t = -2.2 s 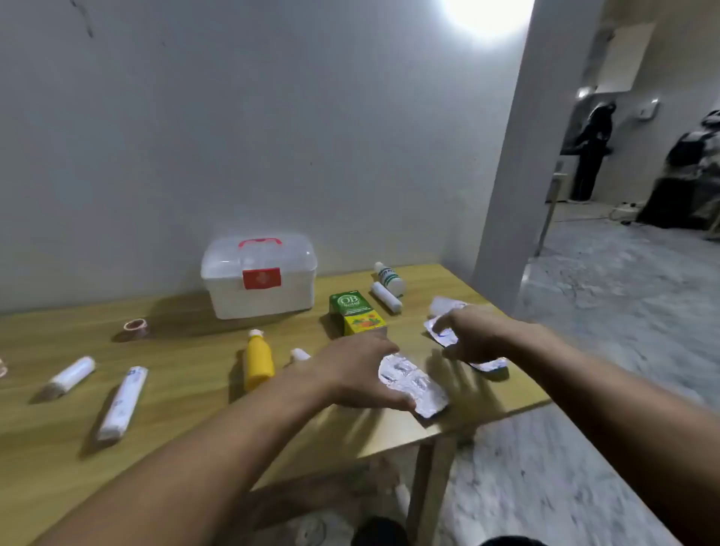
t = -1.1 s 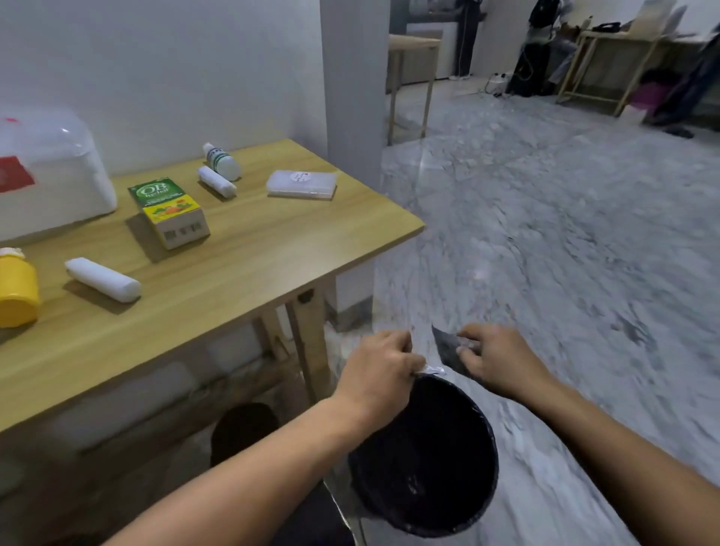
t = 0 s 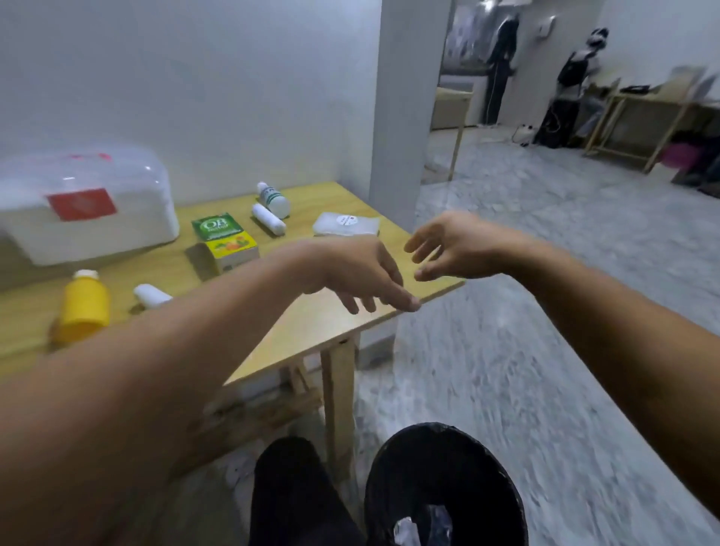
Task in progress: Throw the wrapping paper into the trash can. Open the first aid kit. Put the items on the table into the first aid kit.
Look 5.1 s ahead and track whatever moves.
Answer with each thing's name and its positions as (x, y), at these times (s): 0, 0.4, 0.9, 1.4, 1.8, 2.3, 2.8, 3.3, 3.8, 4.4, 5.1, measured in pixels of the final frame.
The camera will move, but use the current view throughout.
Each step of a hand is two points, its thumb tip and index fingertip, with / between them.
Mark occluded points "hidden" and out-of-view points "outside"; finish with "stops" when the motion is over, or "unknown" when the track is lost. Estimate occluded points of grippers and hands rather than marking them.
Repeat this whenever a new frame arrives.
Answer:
translucent first aid kit with red latch: (88, 206) (88, 206) (88, 206) (83, 202) (86, 208) (80, 207) (68, 202) (86, 188) (72, 182) (81, 182) (81, 182)
green and yellow medicine box: (225, 242) (225, 242) (225, 242) (225, 242) (225, 242) (225, 242) (225, 242) (225, 242) (225, 242) (155, 140) (97, 197)
left hand: (422, 303)/(405, 295) (197, 236)/(184, 221) (44, 194)/(7, 156) (48, 187)/(7, 161) (51, 187)/(8, 170) (41, 180)/(9, 165) outside (31, 213)/(12, 197) (67, 201)/(50, 178) (57, 186)/(52, 198) (68, 199)/(59, 200)
right hand: (411, 279)/(405, 253) (248, 219)/(241, 199) (116, 217)/(89, 174) (127, 220)/(85, 183) (136, 238)/(100, 198) (105, 221)/(98, 194) (65, 145)/(79, 151) (81, 109)/(63, 65) (178, 189)/(200, 188) (188, 151)/(196, 133) (130, 218)/(125, 203)

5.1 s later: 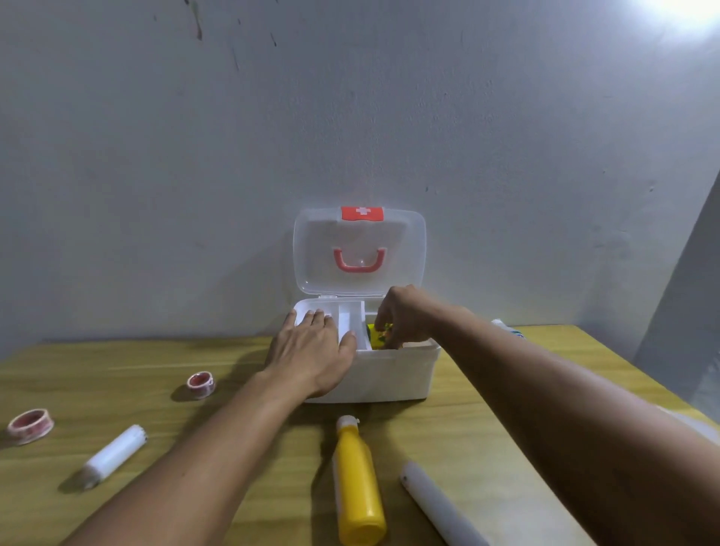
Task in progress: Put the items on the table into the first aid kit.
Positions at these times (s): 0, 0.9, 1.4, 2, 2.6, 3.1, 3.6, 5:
green and yellow medicine box: (379, 335) (392, 341) (400, 344) stops
white bottle with green label: (509, 330) (520, 346) (490, 291) (388, 322) (386, 330) stops
yellow bottle with white cap: (358, 484) (358, 484) (358, 484) (358, 484) (358, 484) (387, 468) (424, 308) (418, 330)
flat clear plastic case: (692, 422) (692, 422) (692, 422) (692, 422) (692, 422) (692, 422) hidden (640, 402)
left hand: (348, 329)/(330, 320) (432, 343)/(418, 316) (362, 315)/(360, 329) (346, 329)/(336, 341) (342, 333)/(333, 349) (342, 332)/(334, 340) (353, 332)/(349, 348) (463, 387)/(454, 342)
right hand: (382, 348)/(376, 327) (516, 338)/(536, 345) (482, 297)/(491, 281) (383, 348)/(383, 315) (398, 324)/(403, 315) (361, 457)/(383, 440) (418, 303)/(412, 264) (654, 412)/(616, 385)

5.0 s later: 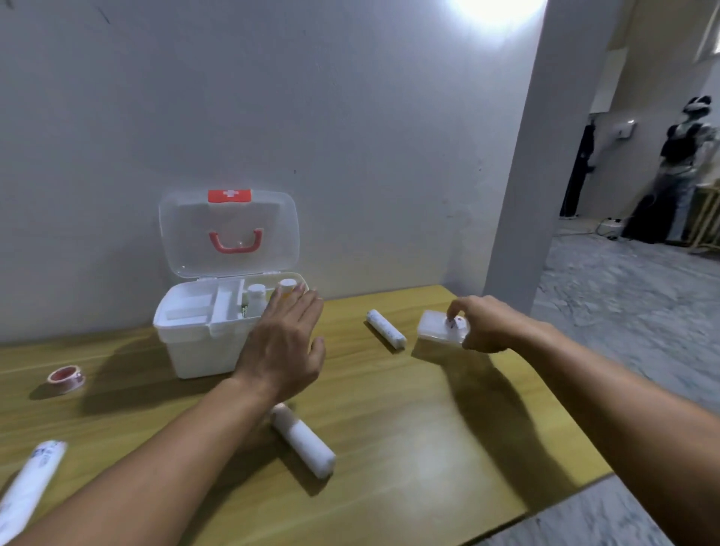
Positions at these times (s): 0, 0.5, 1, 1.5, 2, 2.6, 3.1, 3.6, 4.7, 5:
flat clear plastic case: (443, 329) (281, 261) (237, 293) (237, 293) (237, 293) hidden hidden hidden hidden hidden
white gauze roll: (386, 329) (386, 329) (386, 329) (386, 329) (386, 329) (386, 329) (361, 362) (327, 423) (279, 274) (281, 283)
long white gauze roll: (303, 440) (303, 440) (303, 440) (303, 440) (303, 440) (303, 440) (303, 440) (303, 440) (268, 281) (266, 290)
left hand: (317, 338)/(315, 304) (217, 297)/(216, 304) (221, 299)/(215, 306) (219, 299)/(215, 312) (219, 299)/(216, 310) (249, 321)/(241, 305) (244, 340)/(241, 306) (221, 346)/(221, 306) (219, 358)/(222, 303) (219, 359)/(221, 299)
right hand: (468, 338)/(447, 323) (312, 263)/(307, 254) (289, 275)/(274, 270) (261, 250)/(281, 270) (253, 249)/(273, 272) (360, 294)/(360, 301) (367, 378)/(374, 366) (264, 422)/(266, 386) (257, 285)/(269, 269) (254, 310)/(263, 289)

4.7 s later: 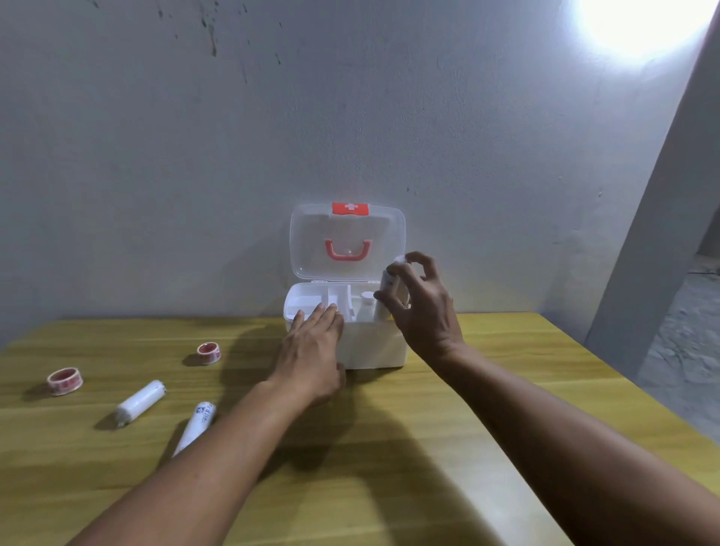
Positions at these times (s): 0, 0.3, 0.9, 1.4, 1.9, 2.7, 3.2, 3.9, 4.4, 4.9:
white gauze roll: (396, 284) (394, 292) (395, 304) (396, 314) stops
long white gauze roll: (388, 289) (382, 298) (382, 308) (382, 316) stops
white gauze roll with blue print: (196, 428) (196, 428) (196, 428) (196, 428) (157, 461) (193, 339) (255, 316) (258, 310) (316, 276) (328, 295)
left hand: (338, 354)/(342, 304) (338, 355)/(342, 301) (336, 343)/(339, 302) (258, 344)/(262, 317) (186, 426)/(159, 424) (200, 343)/(192, 345) (243, 322)/(253, 324) (250, 317)/(259, 310) (312, 287)/(311, 287) (334, 269)/(319, 283)
right hand: (378, 292)/(390, 278) (371, 315)/(380, 296) (401, 301)/(391, 285) (323, 333)/(313, 325) (333, 359)/(314, 319) (349, 365)/(335, 324) (348, 368)/(336, 324) (352, 367)/(338, 324) stops

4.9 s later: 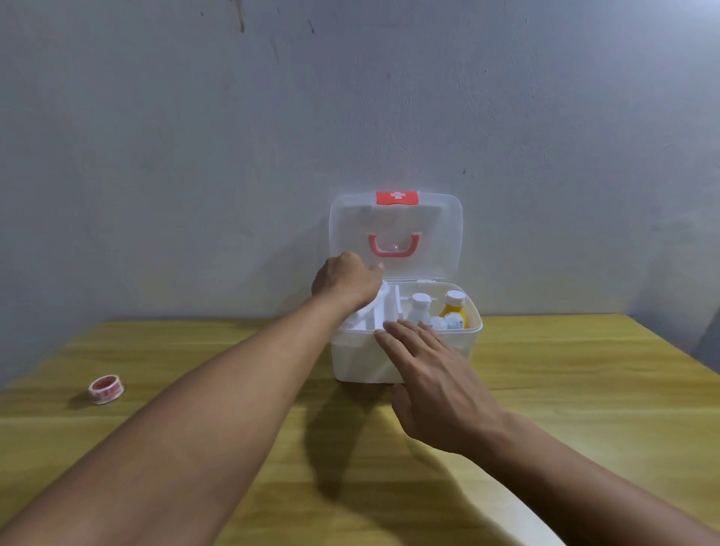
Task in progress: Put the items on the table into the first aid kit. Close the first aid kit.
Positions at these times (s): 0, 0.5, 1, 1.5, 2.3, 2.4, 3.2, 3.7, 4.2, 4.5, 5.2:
white gauze roll with blue print: (372, 298) (380, 301) (384, 311) stops
small red and white tape roll: hidden hidden hidden hidden (235, 377) (207, 380) (223, 346) (357, 306) (363, 321) hidden hidden
wide red and white tape roll: (106, 388) (106, 388) (106, 388) (106, 388) (106, 388) (106, 388) (217, 348) (351, 307) hidden hidden hidden
left hand: (379, 268)/(362, 284) (362, 307)/(365, 311) (387, 282)/(378, 293) (307, 296)/(320, 292) (240, 379)/(235, 376) (216, 384)/(208, 381) (242, 353)/(236, 345) (373, 317)/(365, 307) (359, 316)/(357, 318) (366, 317)/(357, 309) (388, 314)/(361, 302)
right hand: (408, 389)/(384, 332) (417, 386)/(394, 338) (451, 384)/(439, 328) (389, 379)/(372, 319) (358, 391)/(341, 332) (355, 391)/(341, 331) (365, 375)/(379, 319) (425, 389)/(435, 330) (423, 388)/(433, 329) (425, 391)/(433, 331) (418, 241)/(419, 215)

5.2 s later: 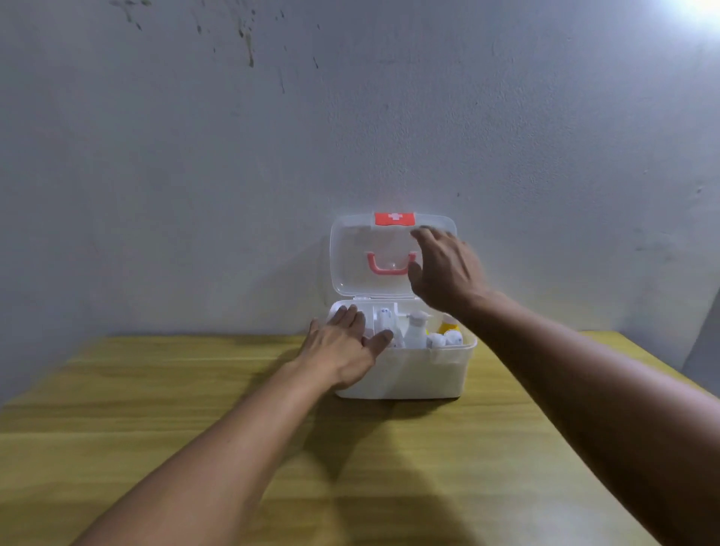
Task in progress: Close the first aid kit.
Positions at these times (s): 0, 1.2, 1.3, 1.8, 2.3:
translucent first aid kit with red latch: (398, 312) (400, 345) (399, 345) (399, 344) (399, 329)
left hand: (388, 331)/(361, 319) (388, 345)/(360, 294) (392, 357)/(361, 295) (390, 360)/(364, 295) (377, 345)/(365, 285)
right hand: (417, 262)/(417, 236) (416, 355)/(426, 291) (416, 361)/(426, 296) (418, 361)/(428, 296) (426, 345)/(428, 283)

